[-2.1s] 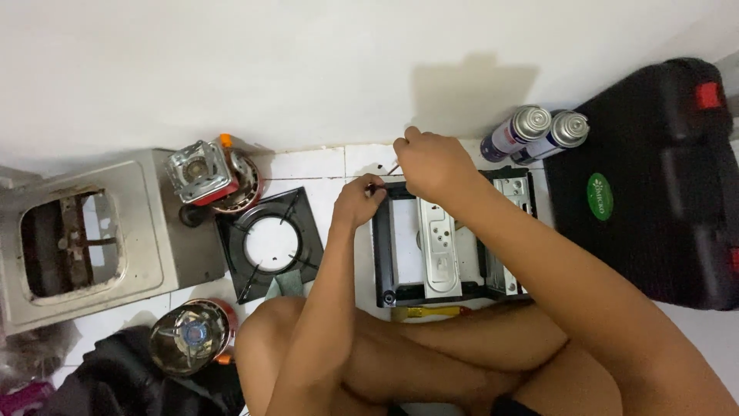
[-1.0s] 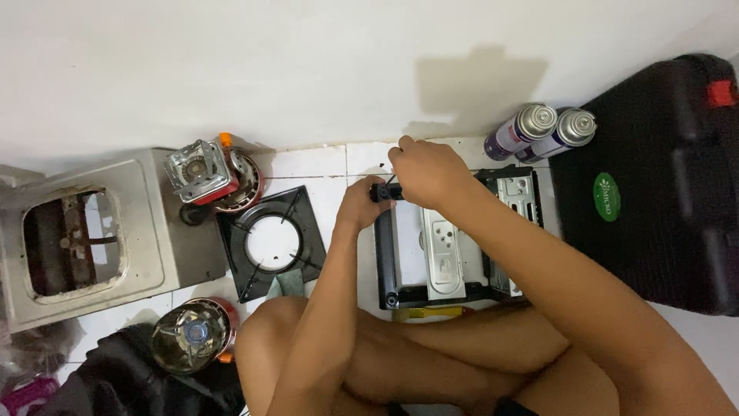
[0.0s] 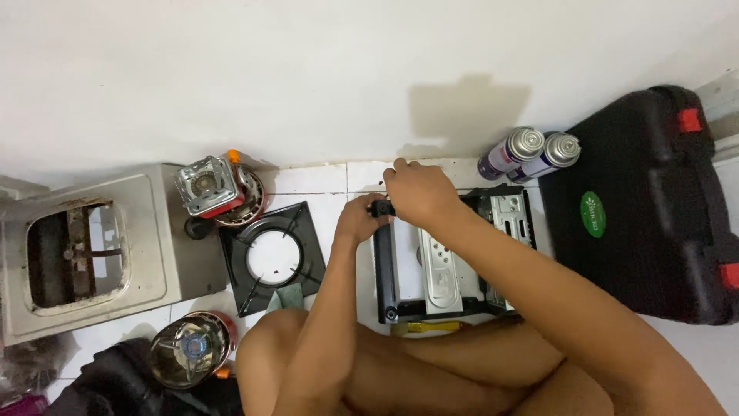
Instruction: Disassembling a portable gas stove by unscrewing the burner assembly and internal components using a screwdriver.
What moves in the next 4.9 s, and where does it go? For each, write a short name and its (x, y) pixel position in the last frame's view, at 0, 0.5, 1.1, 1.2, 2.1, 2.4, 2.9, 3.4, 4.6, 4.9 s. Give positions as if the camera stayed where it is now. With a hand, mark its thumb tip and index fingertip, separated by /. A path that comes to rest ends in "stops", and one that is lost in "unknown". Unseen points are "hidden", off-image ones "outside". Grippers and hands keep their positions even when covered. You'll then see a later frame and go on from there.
right hand: (407, 197)/(398, 177) (406, 189)/(397, 178) (403, 190)/(397, 181) (403, 192)/(398, 182) (385, 185)/(391, 193) (383, 180)/(394, 192) (377, 182)/(386, 193) (373, 194)/(376, 196) (391, 205)/(376, 192) (376, 198)/(375, 177)

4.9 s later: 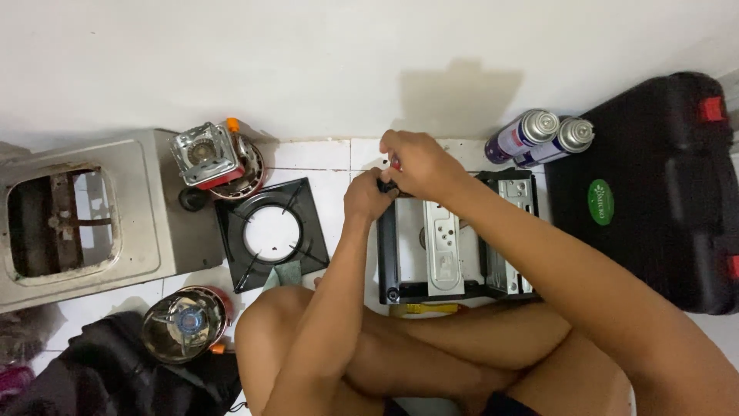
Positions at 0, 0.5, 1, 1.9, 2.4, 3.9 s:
red-handled screwdriver: (395, 164) (417, 158) (382, 155) (397, 146) (393, 148) hidden
left hand: (391, 191)/(383, 181) (401, 202)/(374, 183) (384, 191)/(366, 174) (392, 185)/(375, 166) stops
right hand: (386, 176)/(387, 154) (408, 162)/(406, 154) (384, 158)/(389, 153) (394, 145)/(401, 143) (391, 147)/(397, 146) (385, 148)/(377, 140)

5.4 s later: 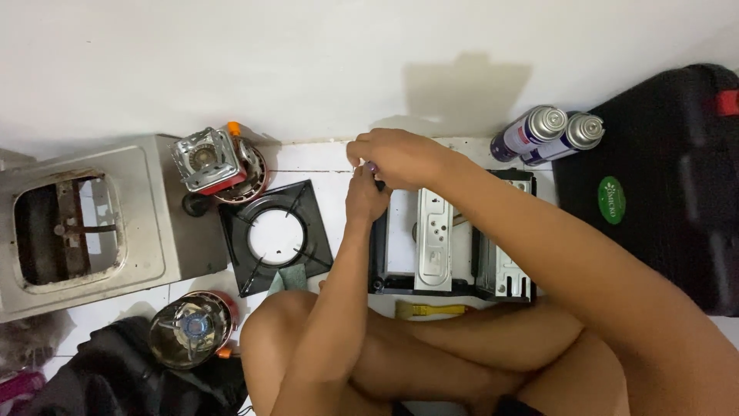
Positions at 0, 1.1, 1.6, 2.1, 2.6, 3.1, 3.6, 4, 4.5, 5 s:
black portable gas stove frame: (448, 235) (464, 244) (456, 250) (465, 257) (454, 231) (451, 224) (461, 232) (471, 252) stops
red-handled screwdriver: hidden (565, 299) (589, 252) (533, 146) (510, 147) (506, 161) (495, 220) (485, 292) (467, 308) (455, 315)
left hand: (392, 183)/(378, 170) (390, 184)/(376, 177) (356, 195)/(343, 199) (414, 273)/(371, 278) (400, 278)/(390, 286) (396, 274)/(389, 286) (410, 262)/(395, 267) (396, 270)/(392, 263) (405, 275)/(400, 268) (402, 278)/(400, 275)
right hand: (381, 173)/(364, 162) (494, 245)/(540, 228) (491, 214)/(529, 189) (469, 187)/(459, 132) (455, 180)/(437, 126) (453, 169)/(439, 134) (478, 218)/(475, 206) (467, 291)/(474, 294) (443, 301)/(457, 304) (432, 313)/(446, 313)

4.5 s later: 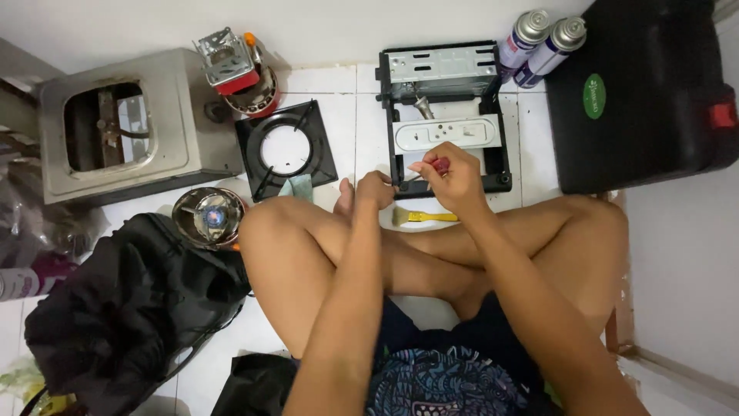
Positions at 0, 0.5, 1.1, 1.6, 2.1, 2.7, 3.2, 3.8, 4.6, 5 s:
red-handled screwdriver: (434, 168) (423, 173) (417, 179) (412, 214) (414, 224) (412, 208) (414, 175) (394, 177) hidden hidden
right hand: (412, 161)/(425, 166) (400, 170)/(415, 173) (396, 177)/(410, 179) (401, 231)/(408, 221) (408, 246)/(410, 233) (400, 205)/(400, 205) (405, 178)/(407, 185) (395, 179)/(409, 177) (399, 179)/(400, 183) (396, 171)/(407, 177)

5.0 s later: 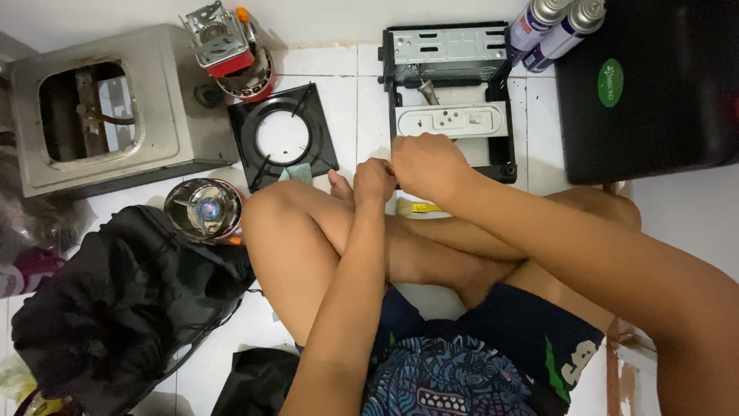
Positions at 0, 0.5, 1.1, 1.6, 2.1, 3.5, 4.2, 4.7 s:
black portable gas stove frame: (447, 107) (447, 107) (447, 107) (447, 107) (447, 107) (447, 107) (439, 100) (417, 116)
red-handled screwdriver: hidden (415, 167) (462, 158) (458, 178) (494, 160) (537, 137) (515, 134) (494, 126)
left hand: (390, 177)/(391, 174) (394, 182)/(396, 177) (386, 165)/(392, 159) (400, 164)/(400, 159) (314, 111)/(315, 107) (379, 170)/(377, 167) (379, 163)/(367, 160) (362, 157)/(340, 157)
right hand: (402, 160)/(413, 167) (429, 159)/(439, 155) (481, 148)/(485, 156) (479, 176)/(475, 181) (521, 164)/(507, 172) (526, 153)/(531, 153) (509, 136)/(510, 147) (478, 125)/(493, 137)

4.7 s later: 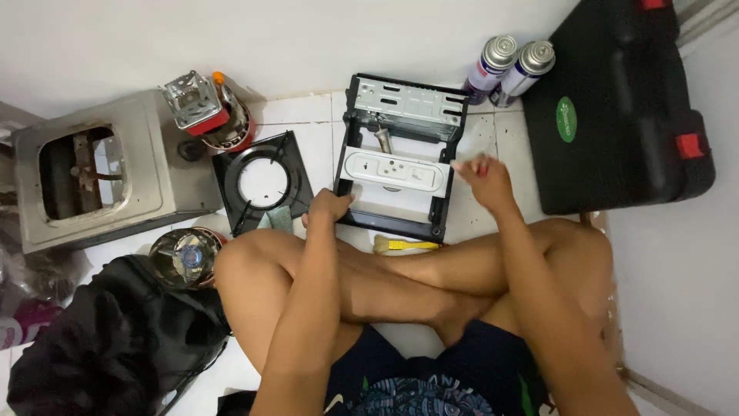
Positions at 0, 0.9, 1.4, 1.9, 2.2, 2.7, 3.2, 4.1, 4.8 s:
black portable gas stove frame: (400, 158) (391, 163) (415, 178) (433, 162) (431, 161) (431, 160) (428, 162) (413, 152) (413, 153)
red-handled screwdriver: (473, 166) (431, 102) (492, 150) (505, 175) (500, 179) (501, 180) (496, 179) (529, 162) (528, 162)
left hand: (350, 198)/(331, 197) (338, 184)/(322, 189) (344, 161)/(314, 158) (372, 188)/(353, 170) (374, 193)/(354, 168) (374, 207)/(352, 168) (376, 212)/(348, 168) (353, 189)/(330, 162) (352, 193)/(329, 167)
right hand: (458, 166)/(473, 177) (412, 125)/(443, 105) (461, 158)/(499, 162) (475, 177)/(502, 181) (474, 179)/(498, 184) (475, 177)/(498, 182) (469, 175)/(493, 183) (513, 160)/(492, 176) (513, 159)/(490, 173)

